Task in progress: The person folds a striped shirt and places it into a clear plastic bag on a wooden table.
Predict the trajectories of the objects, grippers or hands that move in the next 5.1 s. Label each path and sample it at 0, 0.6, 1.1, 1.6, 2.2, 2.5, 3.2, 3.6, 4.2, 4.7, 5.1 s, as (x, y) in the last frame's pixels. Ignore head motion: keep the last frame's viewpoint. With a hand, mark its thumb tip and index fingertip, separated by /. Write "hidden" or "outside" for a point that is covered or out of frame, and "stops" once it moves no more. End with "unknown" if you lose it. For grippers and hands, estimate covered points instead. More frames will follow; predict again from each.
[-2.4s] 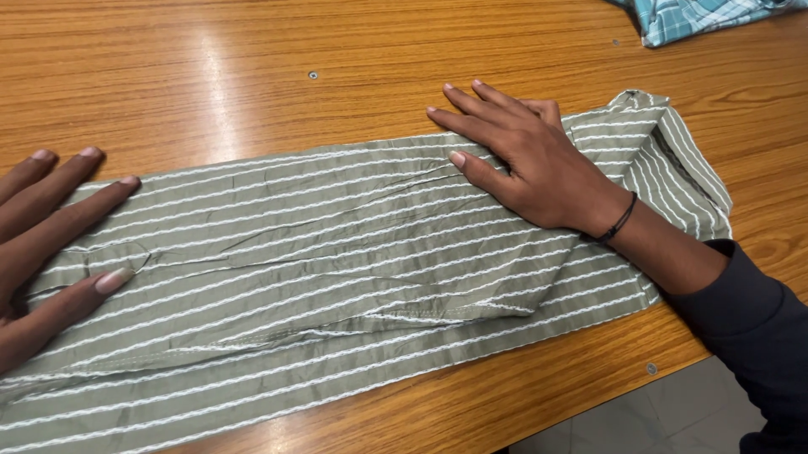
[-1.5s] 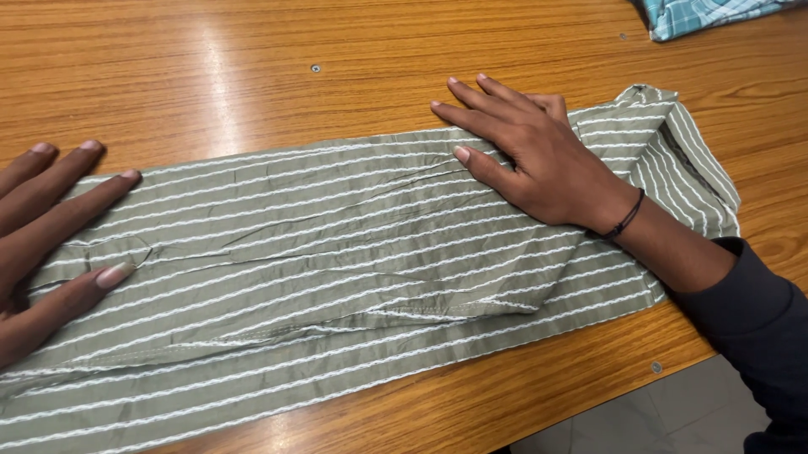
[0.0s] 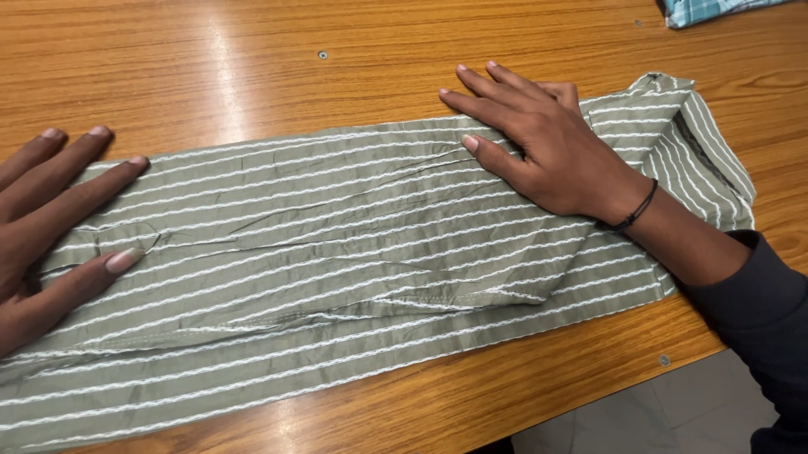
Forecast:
green shirt with white stripes: (376, 247) (376, 247) (371, 248) (269, 152) (304, 124) (334, 109) (382, 118) (372, 103) stops
left hand: (135, 261)/(129, 169) (133, 261)/(129, 166) (129, 252)/(120, 152) (76, 196)/(80, 144) (158, 232)/(156, 170) (210, 226)/(148, 145) (338, 302)/(287, 205) outside/(473, 360) outside/(467, 375) outside/(463, 436) (280, 429)/(408, 333)
right hand: (471, 148)/(447, 96) (473, 145)/(465, 107) (493, 150)/(497, 124) outside (400, 107)/(381, 63) (435, 107)/(436, 56) (457, 103)/(446, 37) (440, 132)/(438, 123) (437, 161)/(397, 116) stops

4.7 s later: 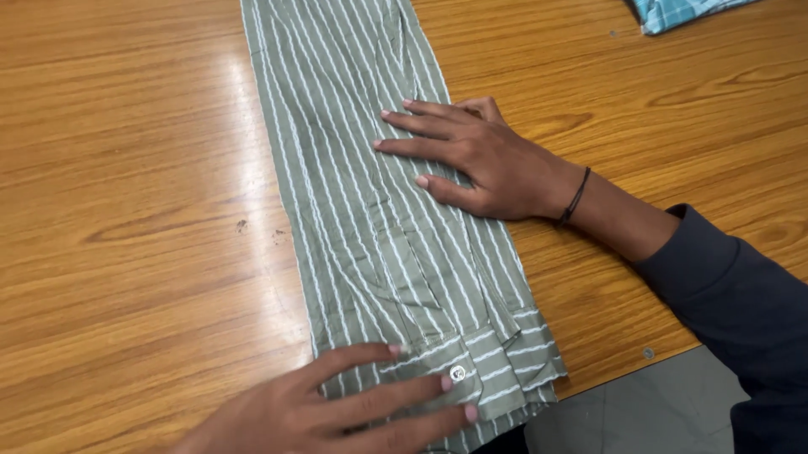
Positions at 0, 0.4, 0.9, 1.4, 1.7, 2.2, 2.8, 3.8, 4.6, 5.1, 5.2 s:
green shirt with white stripes: (361, 141) (361, 141) (364, 160) (349, 160) (343, 170) (353, 184) (354, 163) (339, 181) stops
left hand: outside/(456, 424) (297, 431)/(402, 335) (326, 396)/(411, 346) (341, 398)/(406, 363) (350, 385)/(385, 340) (241, 308)/(266, 303) (315, 287)/(302, 233) (280, 285)/(194, 212) (397, 344)/(416, 279) (398, 338)/(435, 273) (396, 340)/(434, 277)
right hand: (420, 186)/(383, 147) (417, 184)/(381, 146) (418, 186)/(380, 148) (401, 265)/(343, 213) (404, 270)/(344, 211) (458, 309)/(432, 261) (417, 190)/(405, 175) (404, 178)/(410, 99) (360, 196)/(317, 157) (329, 199)/(283, 156) (330, 203)/(284, 159)

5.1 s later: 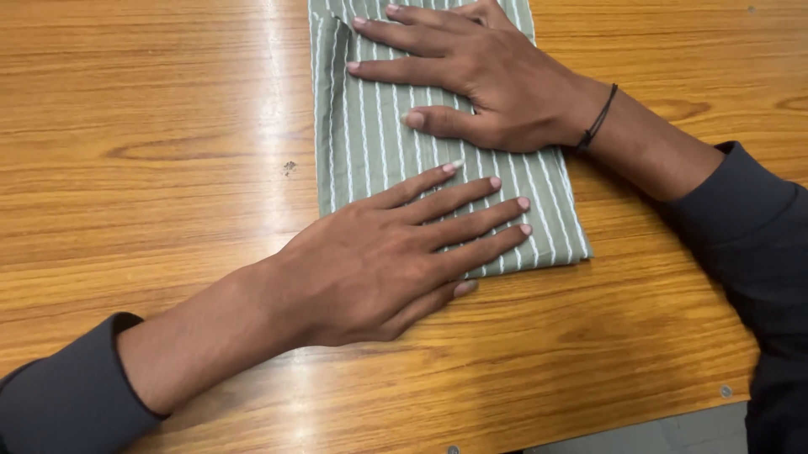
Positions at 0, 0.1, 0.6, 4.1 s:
green shirt with white stripes: (436, 107) (435, 107) (439, 169) (471, 152)
left hand: (472, 295)/(521, 231) (470, 297)/(519, 236) (458, 432)/(515, 346) (441, 331)/(465, 318)
right hand: (411, 129)/(361, 72) (412, 135)/(363, 76) (434, 221)/(371, 138) outside

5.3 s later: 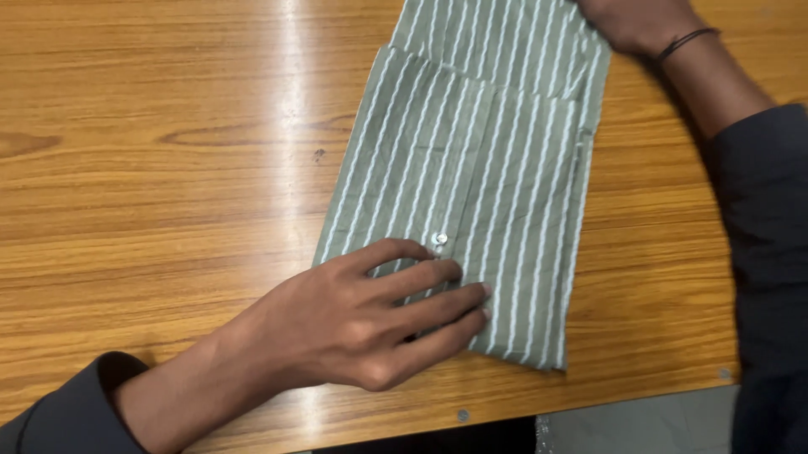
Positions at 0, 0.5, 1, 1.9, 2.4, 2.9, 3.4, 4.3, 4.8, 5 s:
green shirt with white stripes: (477, 158) (468, 159) (466, 164) (473, 140) (477, 129) (540, 142) (518, 137) (472, 140) (456, 158) (455, 162)

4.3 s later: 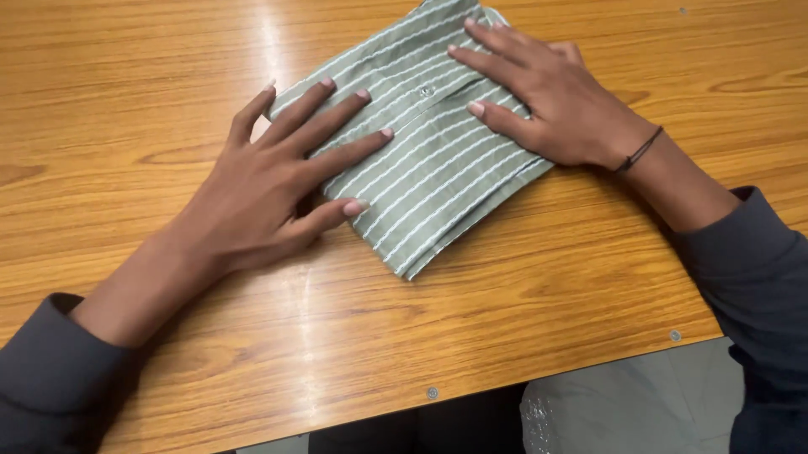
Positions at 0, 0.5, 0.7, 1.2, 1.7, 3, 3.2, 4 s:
green shirt with white stripes: (423, 136) (408, 153) stops
left hand: (356, 193)/(378, 125) (337, 202)/(344, 109) (342, 204)/(349, 109) (338, 213)/(347, 106) (338, 236)/(350, 125) (339, 232)/(350, 121) (324, 209)/(323, 90) (322, 183)/(308, 97)
right hand: (479, 115)/(460, 49) (460, 163)/(449, 75) (466, 163)/(445, 77) (478, 150)/(452, 84) stops

